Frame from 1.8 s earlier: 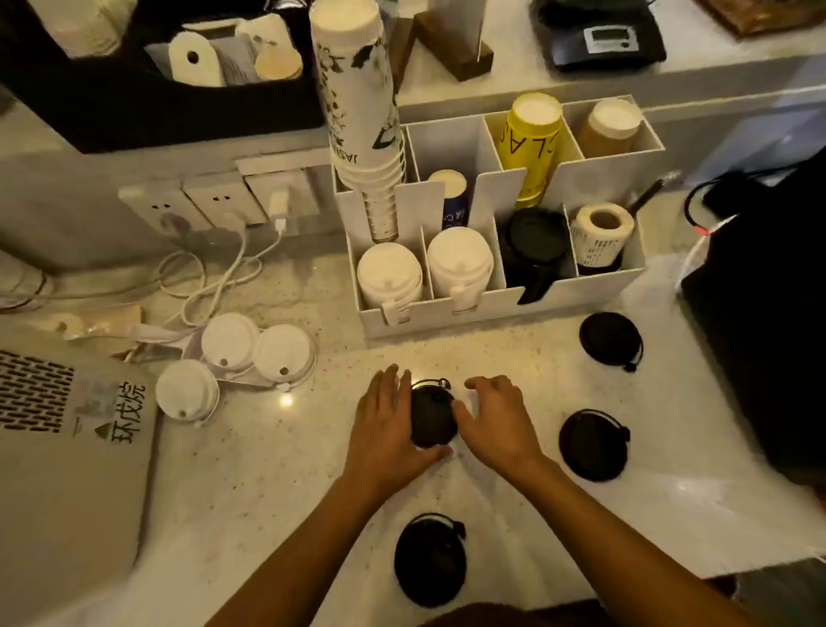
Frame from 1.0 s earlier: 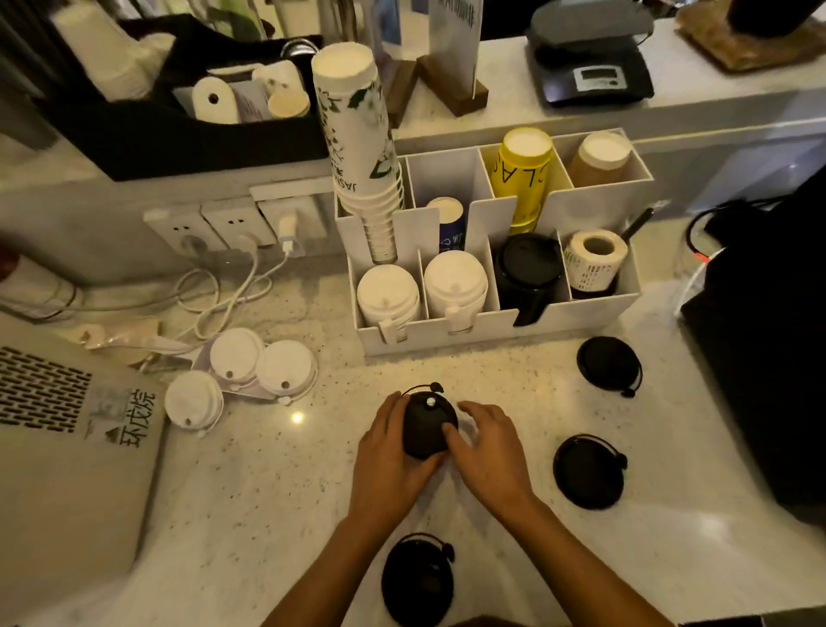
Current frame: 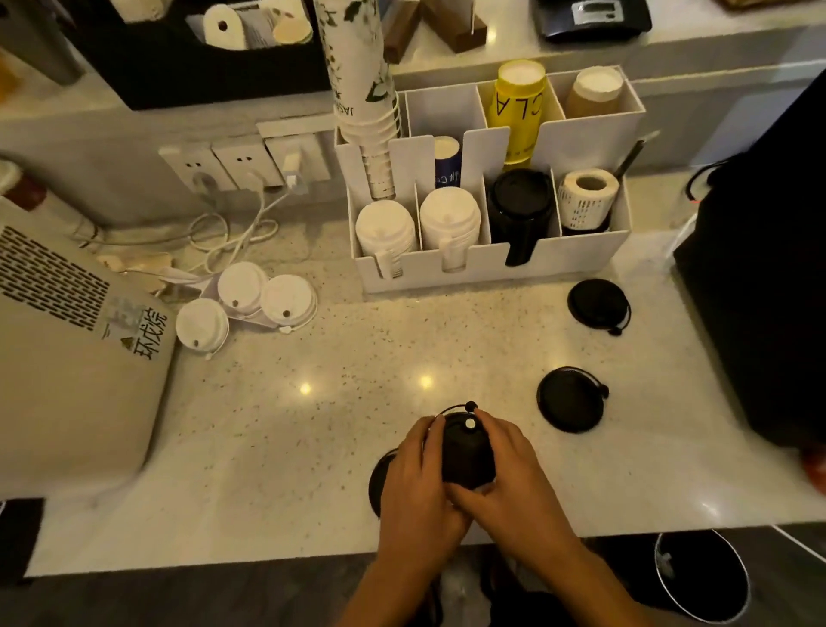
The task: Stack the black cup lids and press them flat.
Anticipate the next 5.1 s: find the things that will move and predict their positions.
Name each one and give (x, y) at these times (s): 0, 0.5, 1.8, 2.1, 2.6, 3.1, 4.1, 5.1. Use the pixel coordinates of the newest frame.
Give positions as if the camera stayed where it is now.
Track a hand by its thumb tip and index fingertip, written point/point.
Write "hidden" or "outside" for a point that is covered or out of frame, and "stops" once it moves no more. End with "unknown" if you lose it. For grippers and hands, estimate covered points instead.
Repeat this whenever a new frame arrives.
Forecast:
black cup lid: (466, 450) (442, 527) (410, 501) (384, 491) (379, 489) (381, 488) (391, 487) (391, 488)
left hand: (487, 474)/(442, 417) (440, 571)/(414, 477) (386, 532)/(360, 453) (385, 527)/(358, 455) (382, 526)/(356, 453) (381, 522)/(362, 457) (368, 433)/(357, 394) (368, 447)/(358, 412)
right hand: (442, 481)/(474, 406) (409, 559)/(454, 482) (383, 536)/(427, 467) (359, 523)/(404, 459) (361, 521)/(402, 459) (364, 520)/(400, 454) (413, 419)/(437, 388) (424, 429)/(436, 391)

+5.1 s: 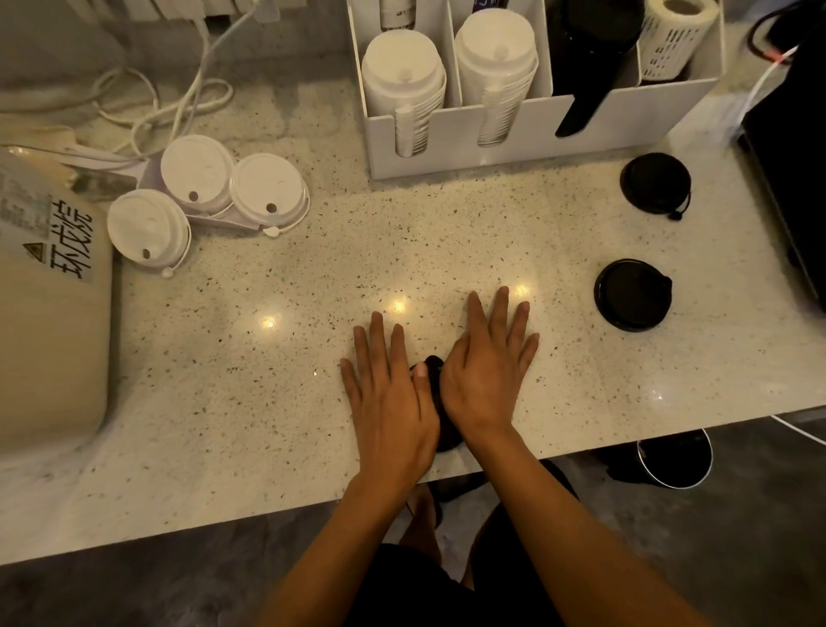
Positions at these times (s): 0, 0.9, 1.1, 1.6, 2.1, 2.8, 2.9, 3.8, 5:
black cup lid: (440, 407) (448, 404) (484, 360) (484, 360) (484, 360) (484, 360) (484, 360) (484, 360) hidden
black cup lid: (632, 295) (632, 295) (632, 295) (632, 295) (632, 295) (610, 323) (605, 326) (610, 354) (487, 361)
left hand: (412, 364)/(389, 324) (414, 366)/(392, 328) (437, 389)/(424, 338) (486, 389)/(462, 325) (491, 383)/(464, 316) (487, 374)/(460, 312) (457, 344)/(452, 313) (569, 337)/(545, 337) (462, 344)/(436, 337)
right hand: (469, 339)/(480, 293) (463, 416)/(479, 375) (469, 417)/(484, 372) (502, 385)/(516, 344) (592, 337)/(659, 315) (573, 356)/(643, 298) (570, 363)/(641, 296) (607, 418)/(613, 308) (484, 403)/(504, 328)

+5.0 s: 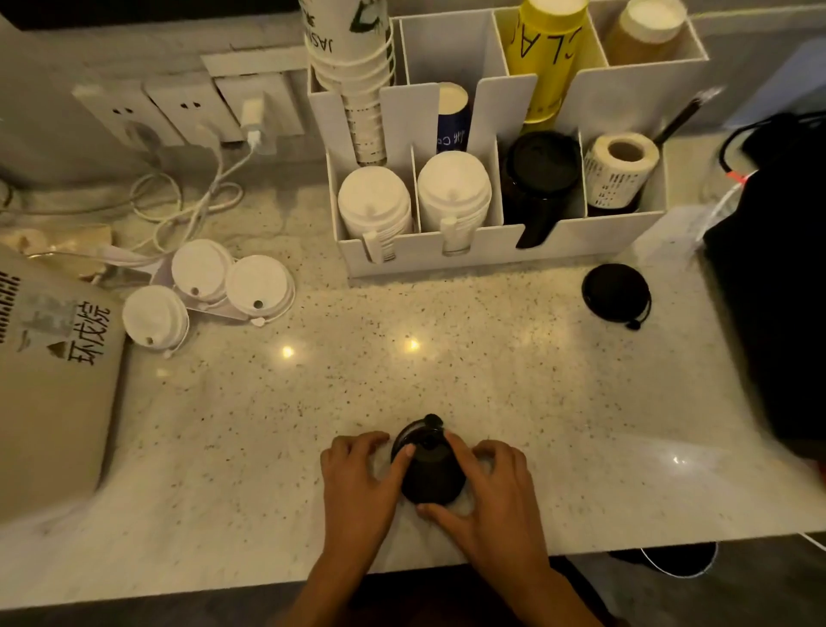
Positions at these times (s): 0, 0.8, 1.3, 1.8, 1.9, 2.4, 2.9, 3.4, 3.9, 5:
black cup lid: (430, 464) (433, 467) (435, 468) (433, 468) (433, 468) (414, 455) (364, 491) (323, 484) (373, 446) (539, 381)
left hand: (408, 447)/(389, 433) (416, 446)/(388, 420) (411, 410)/(386, 374) (417, 441)/(407, 407) (416, 443)/(408, 411) (411, 440)/(407, 416) (357, 402)/(378, 456) (319, 402)/(342, 456) (339, 383)/(376, 386) (496, 388)/(476, 374)
right hand: (420, 508)/(450, 432) (425, 496)/(470, 421) (447, 402)/(459, 365) (454, 410)/(459, 375) (455, 409)/(465, 391) (430, 409)/(439, 432) (379, 405)/(381, 447) (343, 410)/(356, 447) (422, 392)/(403, 418) (553, 367)/(544, 352)

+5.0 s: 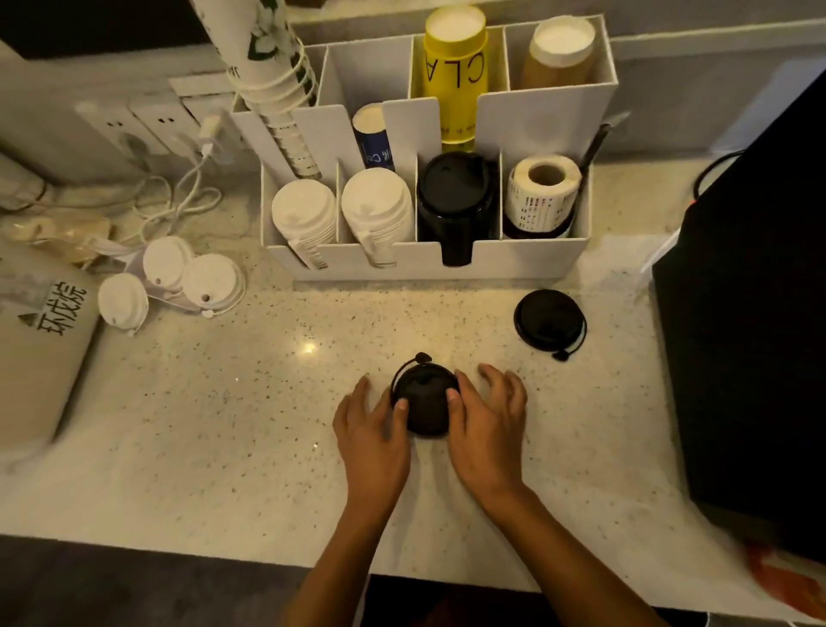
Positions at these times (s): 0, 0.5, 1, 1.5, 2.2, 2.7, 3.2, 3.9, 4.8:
black cup lid: (549, 321) (549, 321) (539, 319) (523, 342) (457, 399) (416, 416) (433, 441) (450, 417) (431, 404)
left hand: (398, 402)/(390, 386) (404, 407)/(392, 375) (400, 407)/(393, 379) (416, 411)/(391, 373) (458, 447)/(445, 409) (388, 442)/(395, 416) (406, 444)/(412, 414) (438, 461)/(424, 395) (411, 432)/(406, 381)
right hand: (455, 388)/(462, 373) (455, 394)/(461, 377) (512, 344)/(546, 298) (503, 355)/(550, 306) (477, 381)/(440, 391) (427, 455)/(446, 373) (424, 485)/(449, 399) (441, 457)/(464, 383) (418, 431)/(446, 366)

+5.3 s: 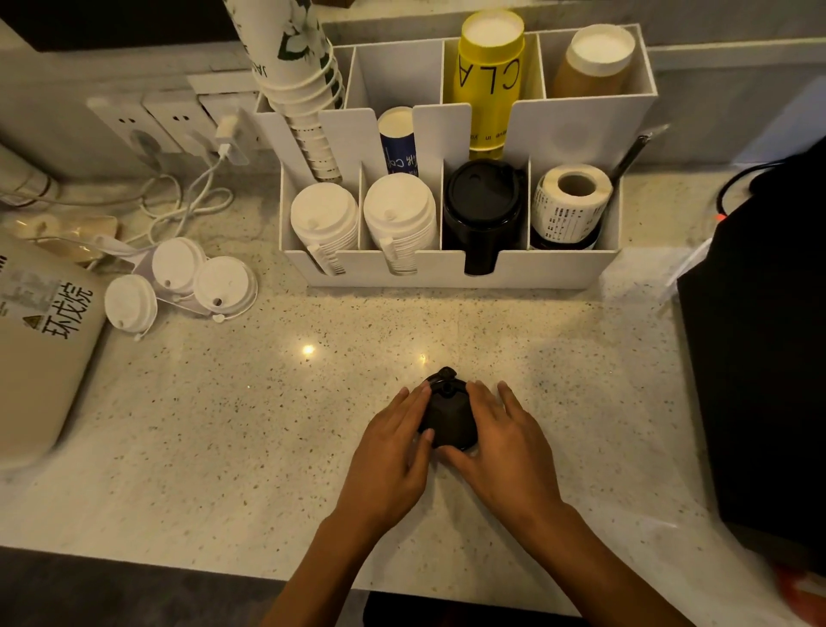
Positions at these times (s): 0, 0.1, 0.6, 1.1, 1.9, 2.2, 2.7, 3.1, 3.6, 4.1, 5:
black cup lid: (449, 415) (449, 416) (453, 414) (448, 415) (454, 418) (467, 435) (481, 450) (486, 473) (519, 434) (520, 436) (470, 496)
left hand: (432, 431)/(428, 384) (429, 432)/(428, 386) (419, 365)/(394, 338) (412, 373)/(394, 342) (418, 370)/(404, 347) (426, 388)/(439, 375) (433, 391)/(458, 421) (442, 395)/(476, 420) (539, 468)/(514, 431) (533, 465)/(514, 437) (484, 444)/(490, 467)
right hand: (436, 440)/(472, 378) (438, 443)/(472, 376) (464, 347)/(500, 317) (467, 360)/(492, 329) (451, 392)/(464, 397) (463, 414)/(472, 403) (471, 431)/(470, 417) (479, 446)/(475, 432) (560, 392)/(540, 398) (585, 403)/(539, 397) (502, 405)/(481, 462)

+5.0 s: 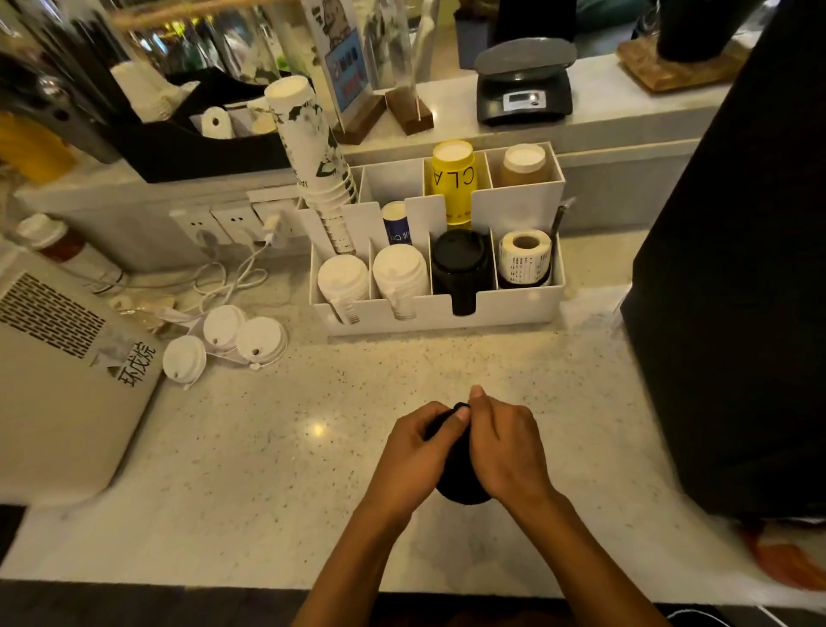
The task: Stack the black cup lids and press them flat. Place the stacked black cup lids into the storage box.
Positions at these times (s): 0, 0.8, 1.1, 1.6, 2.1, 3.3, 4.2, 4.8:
black cup lid: (461, 456) (339, 379) (339, 355) (376, 318) (422, 286) (466, 242) (472, 245) (475, 245)
left hand: (466, 412)/(474, 432) (333, 396)/(342, 374) (323, 367)/(327, 340) (394, 313)/(367, 283) (455, 289)/(415, 248) (480, 260)/(460, 218) (494, 251)/(461, 223) (498, 246)/(462, 226)
right hand: (479, 386)/(467, 432) (351, 359)/(358, 361) (342, 377)/(354, 363) (360, 349)/(390, 309) (411, 328)/(433, 282) (511, 354)/(551, 342) (511, 353)/(553, 342) (528, 333)/(544, 328)

